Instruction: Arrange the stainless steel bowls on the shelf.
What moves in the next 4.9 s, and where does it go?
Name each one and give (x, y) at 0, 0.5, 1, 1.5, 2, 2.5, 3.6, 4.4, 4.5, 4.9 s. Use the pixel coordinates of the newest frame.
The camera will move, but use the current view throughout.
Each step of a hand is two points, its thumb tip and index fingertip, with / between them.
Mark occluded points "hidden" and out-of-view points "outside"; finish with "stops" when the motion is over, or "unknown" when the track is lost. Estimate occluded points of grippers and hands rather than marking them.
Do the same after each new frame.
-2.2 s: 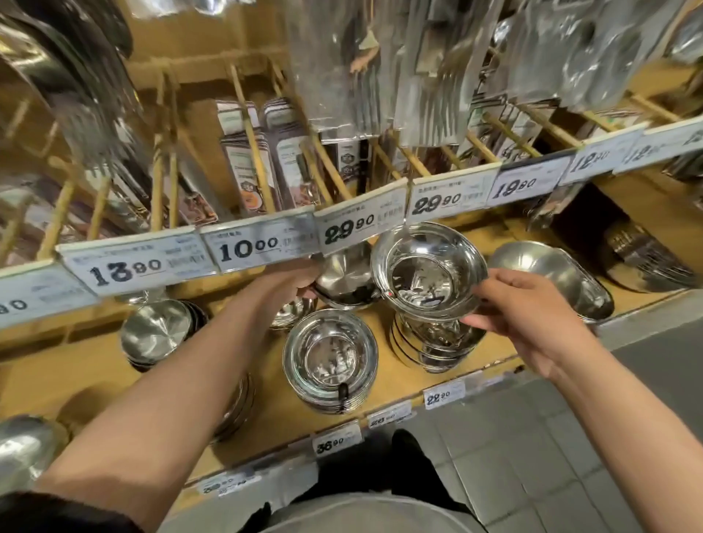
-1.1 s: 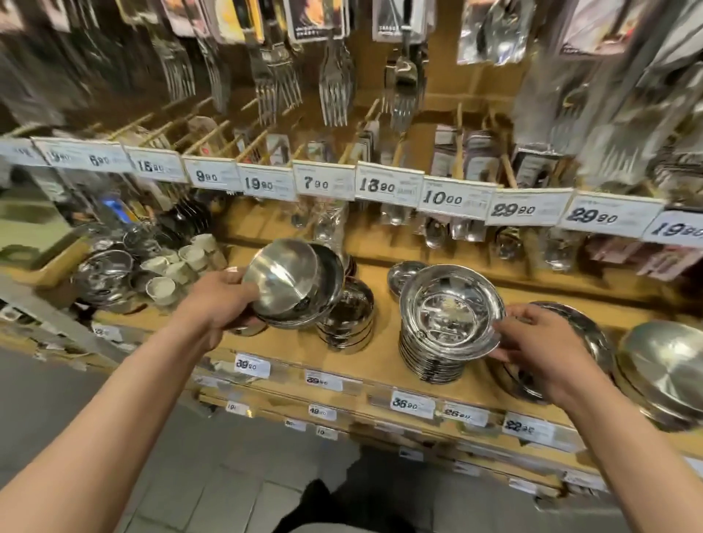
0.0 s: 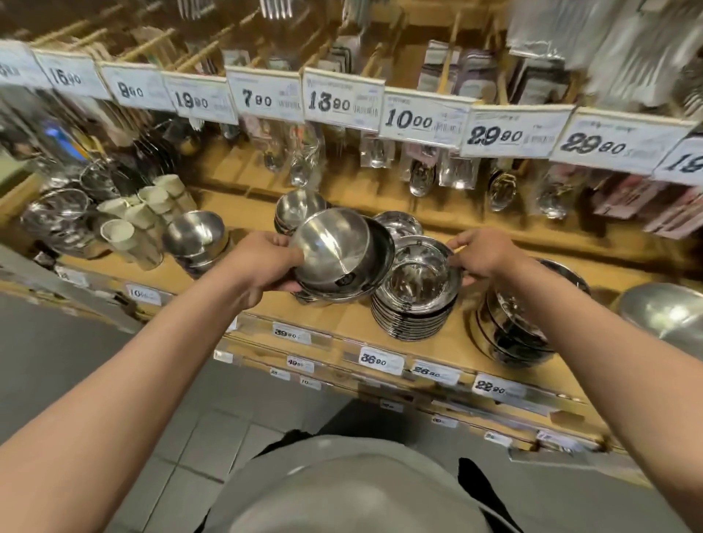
wide-rimmed shiny steel bowl: (371, 264) (385, 271) (383, 275) (414, 299) (422, 270) (417, 275) (418, 273) (407, 270) stops
brushed steel bowl: (332, 248) (349, 260) (350, 263) (387, 256) (348, 242) (332, 249) (318, 242) (326, 226) (324, 210) (270, 209)
left hand: (303, 261)/(308, 259) (319, 269)/(324, 268) (318, 275)/(327, 274) (342, 267)/(353, 273) (314, 244)/(322, 248) (303, 244)/(309, 251) (295, 239)/(299, 246) (305, 213)/(311, 220) (298, 196)/(303, 205) (238, 205)/(250, 211)
right hand: (447, 261)/(446, 262) (454, 260)/(454, 265) (451, 262)/(460, 271) (440, 279)/(427, 277) (458, 260)/(454, 265) (463, 277)/(458, 293) (454, 294)/(454, 289) (359, 233)/(364, 219) (354, 216)/(359, 205) (298, 211)/(312, 199)

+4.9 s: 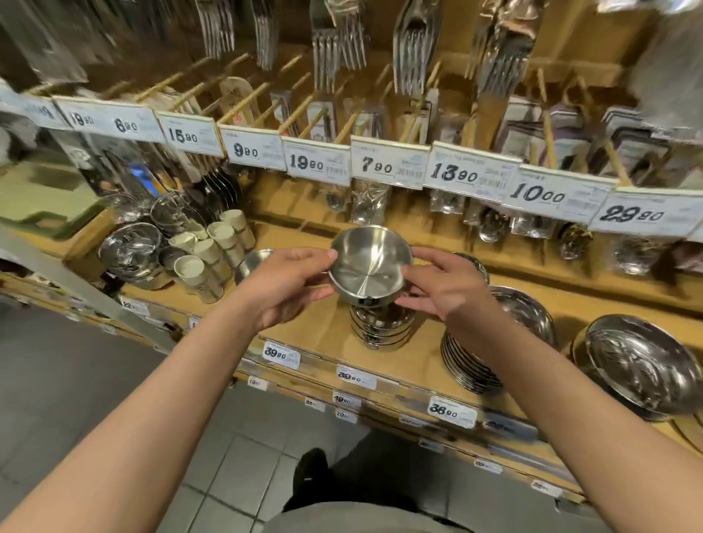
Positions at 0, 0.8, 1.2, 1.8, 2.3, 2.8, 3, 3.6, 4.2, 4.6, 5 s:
brushed steel bowl: (370, 265) (250, 258) (250, 258) (256, 260) (258, 258) (251, 246) (252, 254) stops
short stack of brushed steel bowls: (253, 267) (253, 267) (253, 267) (253, 267) (259, 294) (259, 287) stops
brushed steel bowl: (362, 245) (362, 245) (362, 245) (362, 245) (362, 245) (362, 245) (362, 245) (362, 245) (364, 252) (354, 251) (338, 231)
left hand: (334, 258)/(342, 263) (231, 252)/(235, 260) (236, 253)/(239, 263) (237, 249)/(242, 264) (240, 247)/(257, 261) (227, 240)/(248, 256) (226, 277)/(241, 288) (324, 269)/(322, 273) (341, 253)/(338, 249) (339, 249)/(330, 241) (324, 232)/(318, 223)
right hand: (394, 266)/(401, 251) (277, 267)/(275, 259) (282, 269)/(272, 253) (290, 258)/(284, 257) (293, 253)/(276, 265) (284, 242)/(275, 250) (306, 257)/(298, 270) (384, 261)/(374, 262) (412, 247)/(403, 244) (411, 242)/(402, 239) (402, 238)/(399, 236)

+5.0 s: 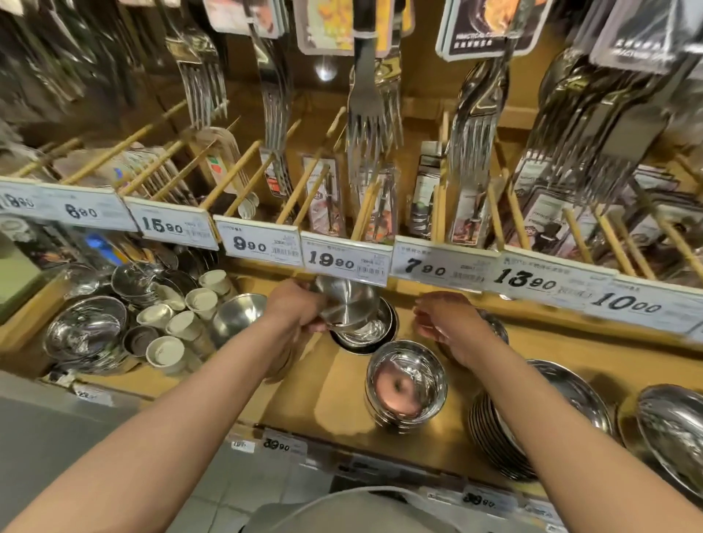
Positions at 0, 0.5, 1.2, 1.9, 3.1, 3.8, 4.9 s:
brushed steel bowl: (345, 300) (265, 299) (242, 304) (256, 308) (251, 312) (245, 323) (237, 314)
polished steel bowl: (366, 329) (361, 319) (359, 313) (358, 310) (347, 330) (357, 337) (413, 360)
left hand: (329, 302)/(323, 294) (238, 314)/(242, 308) (207, 317)/(211, 313) (218, 320)/(219, 319) (219, 319)/(211, 318) (240, 300)/(247, 304) (374, 344)/(371, 355)
right hand: (418, 305)/(414, 301) (378, 313)/(379, 315) (380, 307)/(385, 309) (381, 315)/(390, 322) (374, 338)/(375, 341) (381, 358)/(381, 360) (452, 381)/(444, 389)

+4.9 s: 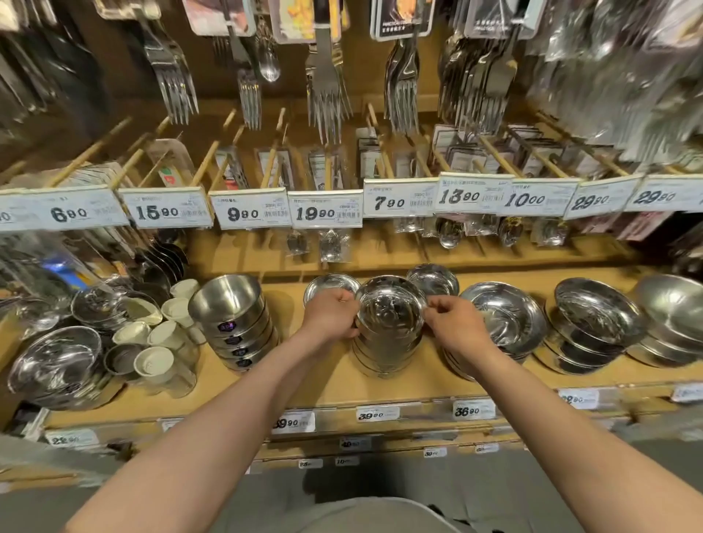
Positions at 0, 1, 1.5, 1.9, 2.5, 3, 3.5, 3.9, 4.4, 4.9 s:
polished steel bowl: (390, 307) (387, 326) (387, 326) (387, 326) (387, 326) (387, 326) (387, 326) (387, 326) (387, 326) (391, 340)
polished steel bowl: (433, 282) (433, 282) (433, 282) (430, 279) (425, 273) (432, 256) (402, 286) (393, 303) stops
left hand: (356, 300)/(356, 308) (327, 307)/(322, 306) (348, 266)/(351, 275) (341, 273)/(345, 277) (345, 272)/(352, 270) (369, 256)/(372, 259) (367, 273)/(367, 287) (361, 304)/(355, 308) (360, 303)/(356, 304) (361, 286)/(368, 293)
right hand: (425, 311)/(420, 320) (443, 299)/(441, 296) (457, 256)/(454, 265) unknown

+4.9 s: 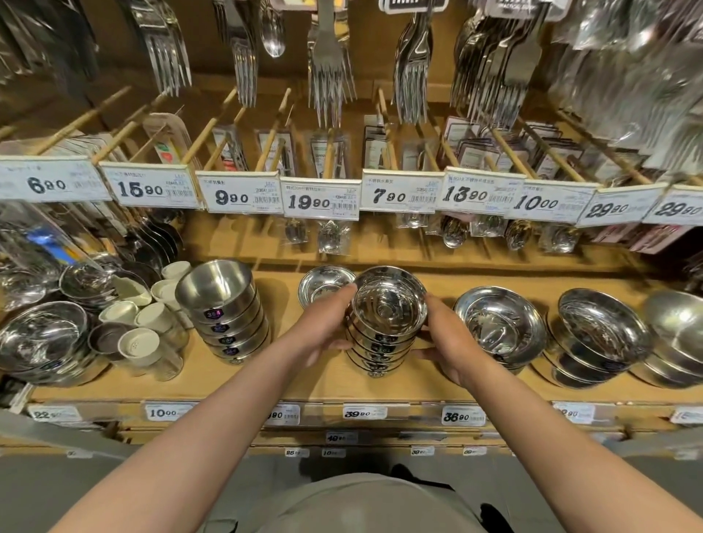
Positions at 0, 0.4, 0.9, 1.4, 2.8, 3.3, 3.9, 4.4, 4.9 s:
wide-rimmed shiny steel bowl: (325, 287) (325, 287) (325, 287) (330, 293) (314, 300) (300, 333) (406, 352) (495, 299) (482, 313)
left hand: (355, 281)/(363, 289) (355, 282)/(364, 293) (325, 308)/(327, 317) (323, 316)/(318, 318) (303, 314)/(308, 308) (295, 355)/(303, 350) (402, 397)/(411, 390) (482, 305)/(482, 307) (461, 317)/(459, 326)
right hand: (420, 291)/(399, 297) (419, 292)/(399, 300) (439, 294)/(426, 305) (490, 303)/(475, 297) (457, 304)/(442, 299) (472, 306)/(452, 307) (493, 325)/(477, 328) (564, 322)/(563, 302) (547, 334)/(542, 319)

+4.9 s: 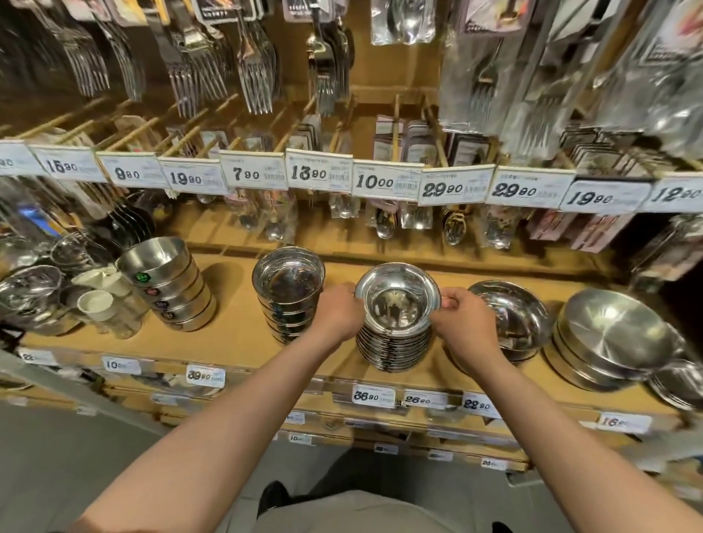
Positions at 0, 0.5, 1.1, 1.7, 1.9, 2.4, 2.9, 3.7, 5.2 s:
left hand: (355, 295)/(358, 305) (357, 306)/(364, 312) (274, 344)/(283, 346) (117, 296)/(134, 297) (108, 266)/(137, 276) (137, 248)/(167, 270) (137, 248)/(167, 264) (137, 244)/(158, 264) (133, 249)/(151, 259)
right hand: (431, 315)/(429, 301) (433, 312)/(425, 307) (348, 340)/(342, 321) (201, 310)/(195, 312) (197, 280)/(191, 289) (184, 250)/(188, 275) (184, 254)/(184, 270) (190, 257)/(179, 266) (188, 249)/(180, 257)

